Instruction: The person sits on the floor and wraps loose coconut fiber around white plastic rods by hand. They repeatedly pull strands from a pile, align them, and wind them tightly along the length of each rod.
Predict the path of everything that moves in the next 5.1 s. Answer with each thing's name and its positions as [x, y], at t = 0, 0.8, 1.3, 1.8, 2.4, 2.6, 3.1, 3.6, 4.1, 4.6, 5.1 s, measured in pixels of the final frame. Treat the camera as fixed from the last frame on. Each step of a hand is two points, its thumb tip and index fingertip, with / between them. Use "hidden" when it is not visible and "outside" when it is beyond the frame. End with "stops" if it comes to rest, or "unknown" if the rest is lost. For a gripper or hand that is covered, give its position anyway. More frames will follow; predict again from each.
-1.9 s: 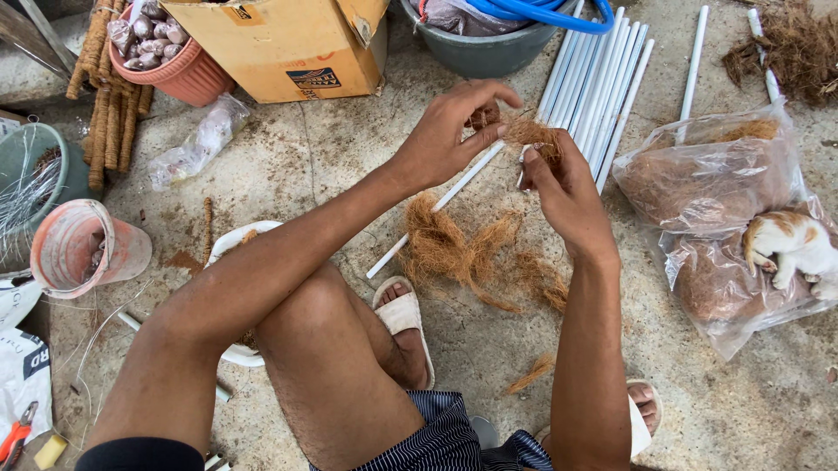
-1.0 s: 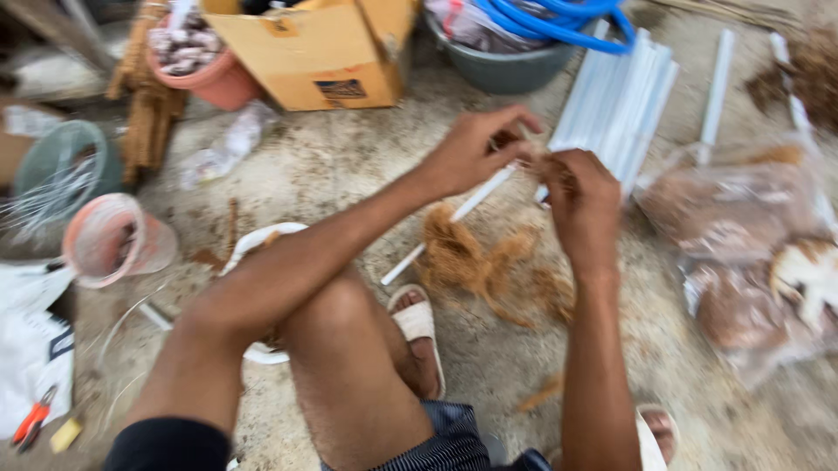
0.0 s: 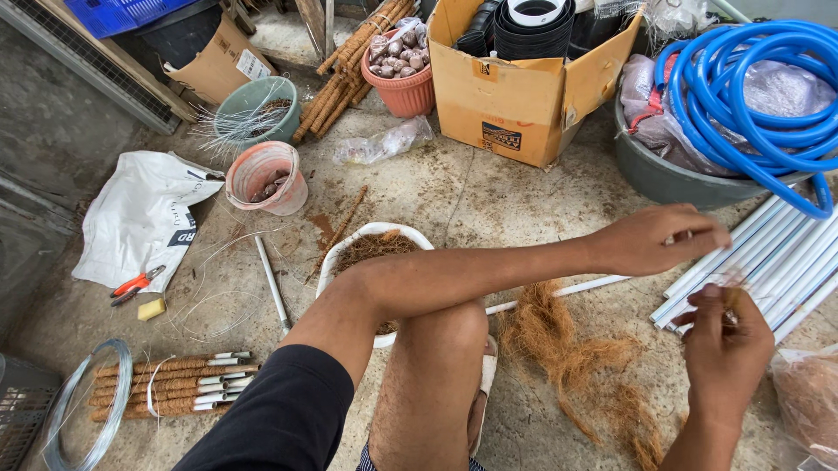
small coconut fiber tuft: [724, 298] [712, 245] [688, 246] [635, 280] [656, 325] [620, 303] [561, 288] [621, 292] [675, 317] [656, 306] [662, 283]
left hand: [719, 248]/[726, 241] [712, 197]/[737, 206] [689, 269]/[695, 243] [628, 267]/[650, 271] [633, 299]/[667, 310] [613, 283]/[631, 291] [559, 280]/[591, 264] [587, 283]/[619, 297] [613, 297]/[640, 308] [547, 280]/[579, 285] [598, 293]/[634, 305]
right hand: [702, 286]/[688, 293] [681, 272]/[668, 264] [674, 284]/[653, 293] [655, 323]/[650, 308] [704, 298]/[675, 265] [664, 309]/[646, 261] [579, 292]/[574, 249] [650, 285]/[643, 260] [664, 277]/[658, 255] [657, 264]/[655, 242] [647, 268]/[647, 245]

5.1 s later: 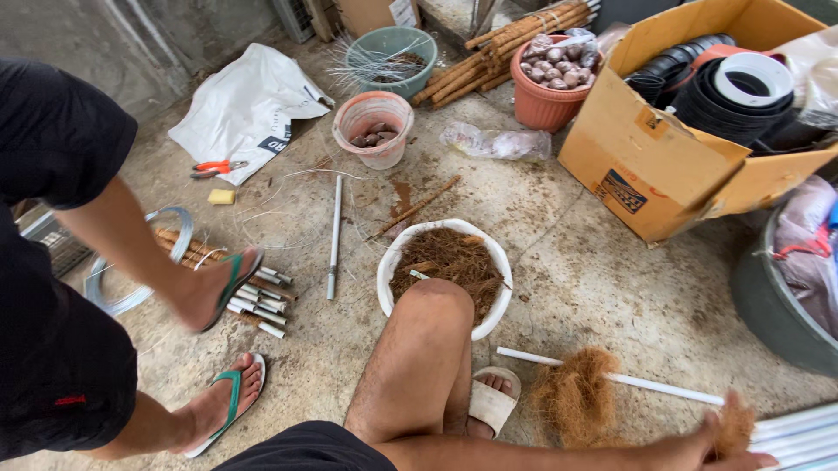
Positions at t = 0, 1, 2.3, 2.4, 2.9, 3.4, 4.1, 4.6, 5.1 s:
small coconut fiber tuft: [733, 427] [718, 455] [712, 428] [712, 426] hidden hidden hidden hidden hidden
left hand: [657, 402]/[686, 431] [702, 437]/outside [719, 411]/[731, 417] [715, 405]/[746, 427] [715, 412]/[763, 430] [712, 404]/[756, 418] [722, 451]/[753, 470] [706, 410]/[741, 427] [709, 413]/[741, 433]
right hand: [725, 403]/[730, 378] [777, 458]/[774, 433] [764, 447]/[741, 414] [746, 431]/[745, 399] [783, 455]/[779, 412] [739, 438]/[756, 403] outside/[817, 450] [745, 440]/[758, 410] [735, 444]/[737, 403]

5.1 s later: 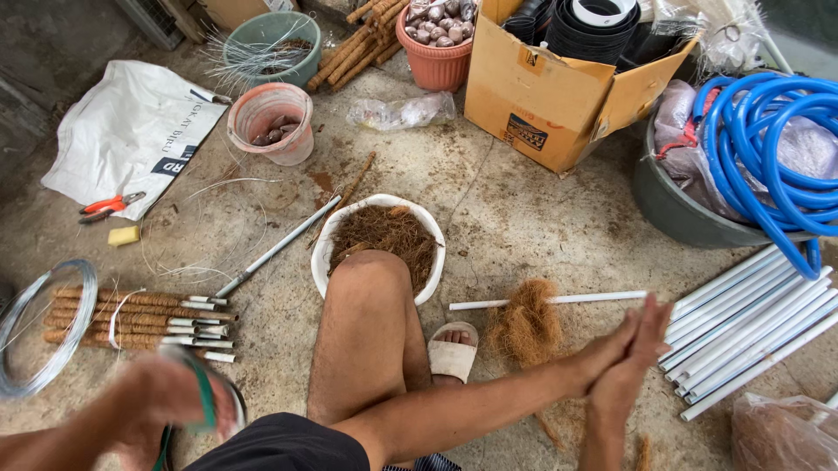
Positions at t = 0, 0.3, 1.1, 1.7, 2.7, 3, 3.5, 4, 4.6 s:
small coconut fiber tuft: hidden [685, 385] hidden hidden [675, 370] [652, 372] [650, 381] [654, 393] [641, 345]
left hand: [637, 314]/[667, 324] [668, 363]/[702, 371] [651, 329]/[680, 340] [620, 307]/[651, 313] [659, 383]/[663, 379] [655, 386]/[655, 378] [645, 351]/[669, 359] [651, 372]/[658, 376] [630, 330]/[645, 327]
right hand: [660, 335]/[659, 300] [732, 365]/[727, 344] [662, 348]/[683, 323] [630, 340]/[639, 300] [711, 362]/[685, 340] [695, 350]/[648, 338] [720, 359]/[726, 328] [742, 380]/[765, 366] [627, 368]/[611, 365]

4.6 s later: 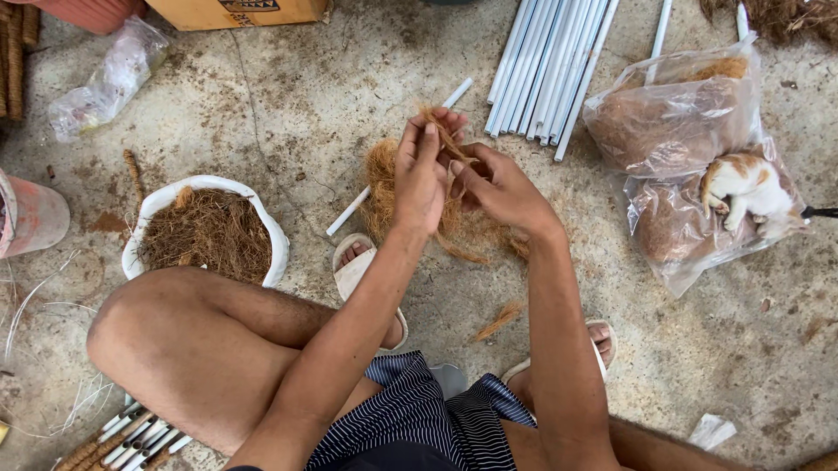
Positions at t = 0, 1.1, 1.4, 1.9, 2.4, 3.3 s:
small coconut fiber tuft: [446, 139] [594, 252] stops
large coconut fiber clump: [382, 183] [382, 183] [400, 178] [400, 165] [368, 128] [371, 139]
wispy coconut fiber tuft: [458, 216] [458, 216] [461, 184] [433, 174] [449, 119] [485, 155]
left hand: [436, 129]/[446, 114] [412, 186]/[390, 171] [407, 203]/[361, 183] [399, 185]/[372, 174] [375, 144]/[341, 132] [459, 179]/[463, 149]
right hand: [457, 165]/[449, 171] [481, 213]/[476, 204] [432, 218]/[439, 195] [418, 203]/[410, 191] [481, 140]/[461, 141] [484, 151]/[483, 145]

